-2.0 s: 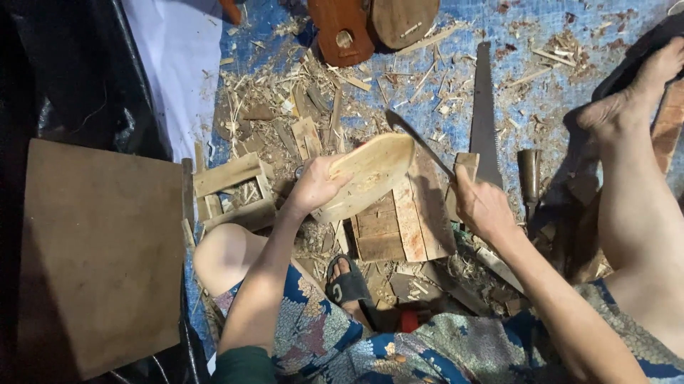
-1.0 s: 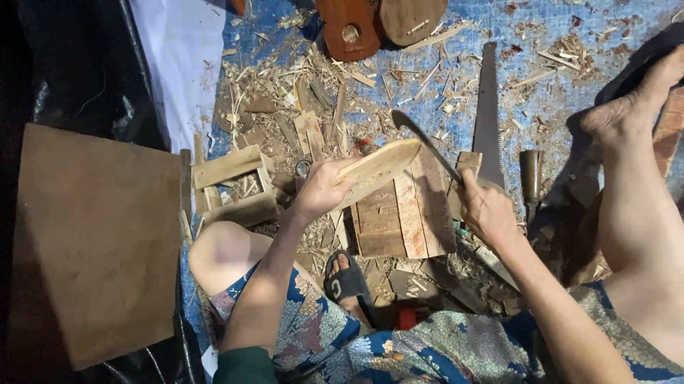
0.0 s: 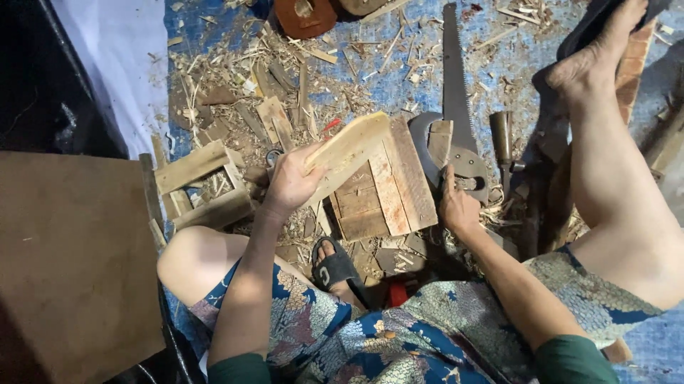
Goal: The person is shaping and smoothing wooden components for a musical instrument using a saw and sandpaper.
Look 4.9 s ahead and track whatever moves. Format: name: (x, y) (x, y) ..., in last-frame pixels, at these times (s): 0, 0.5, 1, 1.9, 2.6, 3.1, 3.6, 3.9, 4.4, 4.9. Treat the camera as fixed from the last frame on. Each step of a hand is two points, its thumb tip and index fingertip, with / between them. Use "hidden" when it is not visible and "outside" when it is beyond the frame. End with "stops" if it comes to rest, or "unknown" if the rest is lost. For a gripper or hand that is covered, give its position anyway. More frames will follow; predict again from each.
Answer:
oval light wooden board: (346, 156) (345, 154) (346, 153) (352, 151) (352, 145) (349, 152) (353, 146) (350, 147) (346, 145) (342, 134)
curved billhook knife: (432, 171) (444, 164) (458, 175) (490, 146) (516, 131) stops
hand saw with green string: (457, 110) (457, 110) (457, 110) (457, 110) (457, 110) (465, 110) (532, 67) (506, 74) (464, 72) (464, 72)
low wooden plank stool: (383, 186) (383, 186) (383, 186) (383, 186) (383, 186) (383, 186) (383, 186) (383, 186) (383, 174) (376, 162)
left hand: (327, 170)/(329, 147) (326, 170)/(331, 146) (325, 168)/(328, 145) (330, 165)/(334, 142) (333, 160)/(333, 137) (327, 162)/(332, 140) (329, 158)/(334, 133) (327, 160)/(330, 135) (324, 160)/(330, 141) (321, 150)/(330, 130)
right hand: (447, 200)/(452, 167) (452, 189)/(467, 156) (526, 162)/(541, 142) (518, 185)/(524, 170) (471, 184)/(482, 169) (472, 184)/(474, 172) (585, 114)/(568, 110) (539, 134)/(539, 136) (413, 187)/(425, 172) (448, 158)/(450, 150)

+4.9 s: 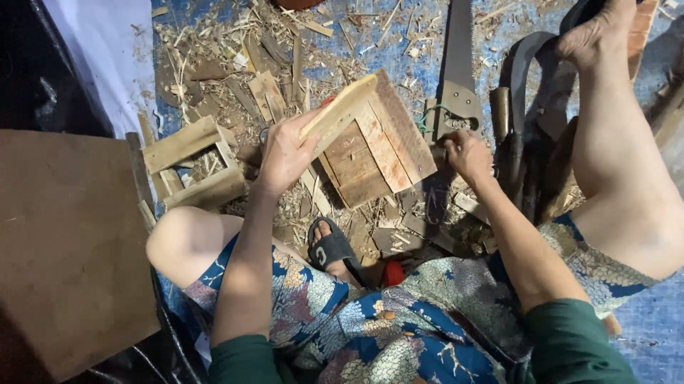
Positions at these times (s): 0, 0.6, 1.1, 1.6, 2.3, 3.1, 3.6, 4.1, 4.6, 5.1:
oval light wooden board: (337, 116) (333, 116) (330, 116) (339, 118) (344, 118) (348, 114) (335, 126) (342, 130) (351, 131) (350, 132)
thick brown wooden club: (557, 171) (557, 171) (557, 171) (558, 175) (559, 180) (585, 185) (562, 171) hidden hidden hidden
small piece of sandpaper: hidden hidden hidden hidden hidden hidden hidden (534, 69) (402, 95) (398, 92)
left hand: (315, 133)/(323, 111) (315, 134)/(320, 111) (314, 138)/(321, 116) (320, 136)/(328, 112) (323, 138)/(332, 114) (326, 138)/(336, 113) (313, 145)/(321, 114) (325, 141)/(332, 119) (338, 144)/(341, 121) (332, 147)/(334, 123)
right hand: (443, 143)/(445, 135) (449, 134)/(467, 136) (435, 141)/(438, 138) (683, 85)/outside (552, 215)/(567, 217) (566, 180)/(570, 170) (569, 162)/(577, 158) (565, 67)/(571, 40) (425, 83)/(406, 84) (401, 83)/(398, 82)

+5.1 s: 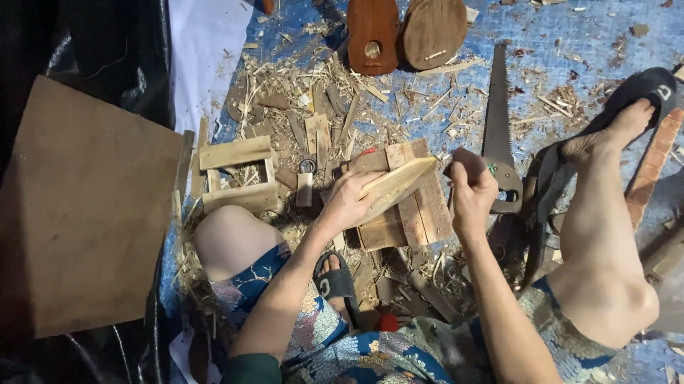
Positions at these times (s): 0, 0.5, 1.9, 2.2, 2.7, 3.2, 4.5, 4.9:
small piece of sandpaper: (450, 169) (432, 162) hidden hidden (431, 161) (434, 161) hidden hidden
right hand: (454, 162)/(453, 160) (436, 164)/(428, 146) (428, 169)/(416, 145) (432, 166)/(424, 142) (439, 169)/(427, 145) (441, 165)/(428, 150) (436, 168)/(428, 150) (426, 169)/(432, 151)

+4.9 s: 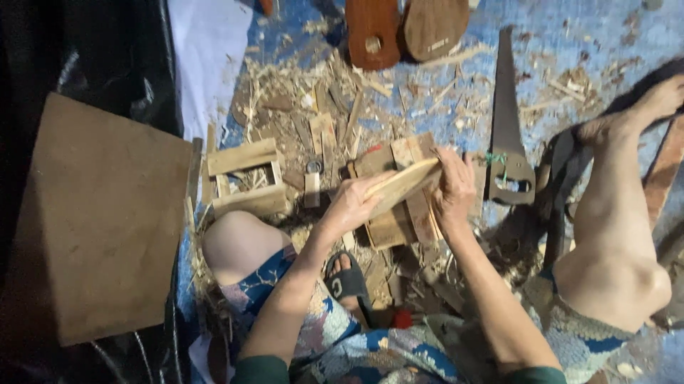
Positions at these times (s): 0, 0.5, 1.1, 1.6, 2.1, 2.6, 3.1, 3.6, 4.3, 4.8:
oval light wooden board: (401, 187) (401, 184) (413, 173) (423, 167) (425, 177) (417, 177) (420, 181) (436, 171) (438, 166) (437, 166)
small piece of sandpaper: hidden hidden hidden (461, 151) (469, 140) (472, 141) (475, 143) (478, 144) (488, 147) (486, 146)
left hand: (380, 193)/(393, 171) (381, 191)/(393, 171) (406, 184)/(418, 161) (404, 184)/(414, 155) (405, 180)/(412, 158) (415, 185)/(422, 154) (414, 189)/(431, 163) (415, 189)/(434, 156) stops
right hand: (428, 163)/(433, 143) (439, 164)/(436, 143) (451, 157)/(438, 132) (464, 147)/(454, 142) (475, 144)/(467, 130) (445, 153)/(437, 130) (444, 154)/(432, 145) (484, 145)/(480, 143) (493, 146)/(502, 146) (489, 145)/(498, 146)

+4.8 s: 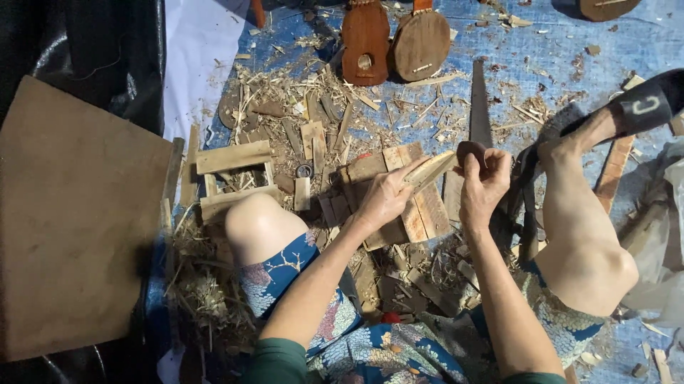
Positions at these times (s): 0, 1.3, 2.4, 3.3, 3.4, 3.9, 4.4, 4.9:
oval light wooden board: (429, 171) (426, 179) (414, 177) (410, 186) (409, 182) (394, 203) (403, 210) (416, 200)
small piece of sandpaper: (469, 155) (446, 172) (437, 162) (431, 187) (420, 186) (458, 173) (446, 173) (455, 169)
left hand: (412, 190)/(427, 160) (409, 191)/(427, 165) (405, 188)/(414, 168) (421, 220)/(417, 156) (427, 228)/(413, 173) (391, 195)/(386, 168) (403, 218)/(405, 190) (408, 221)/(421, 195)
right hand: (472, 154)/(480, 155) (453, 167)/(443, 153) (448, 168)/(430, 157) (426, 194)/(421, 181) (419, 192)/(414, 181) (452, 173)/(455, 173) (448, 173)/(441, 158) (451, 171)/(448, 164)

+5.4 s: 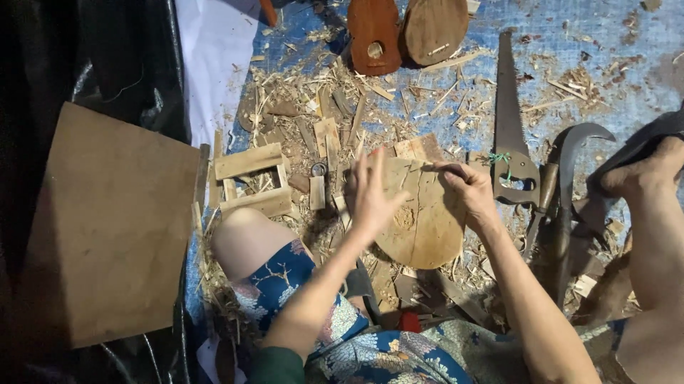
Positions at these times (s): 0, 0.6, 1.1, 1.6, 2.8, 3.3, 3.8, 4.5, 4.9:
oval light wooden board: (419, 213) (408, 193) (409, 179) (410, 177) (409, 177) (409, 178) (409, 179) (406, 185) (408, 187)
small piece of sandpaper: (449, 171) (462, 152) (449, 158) hidden (439, 160) (442, 160) hidden hidden hidden
left hand: (409, 196)/(384, 148) (391, 191)/(398, 175) (392, 188)/(406, 163) (398, 186)/(408, 167) (398, 192)/(411, 172) stops
right hand: (443, 175)/(439, 167) (468, 150)/(460, 142) (451, 159)/(444, 151) (441, 164)/(428, 147) (441, 166)/(430, 155) (440, 165)/(440, 150) (445, 166)/(433, 154) (434, 168)/(423, 152) (442, 167)/(428, 155)

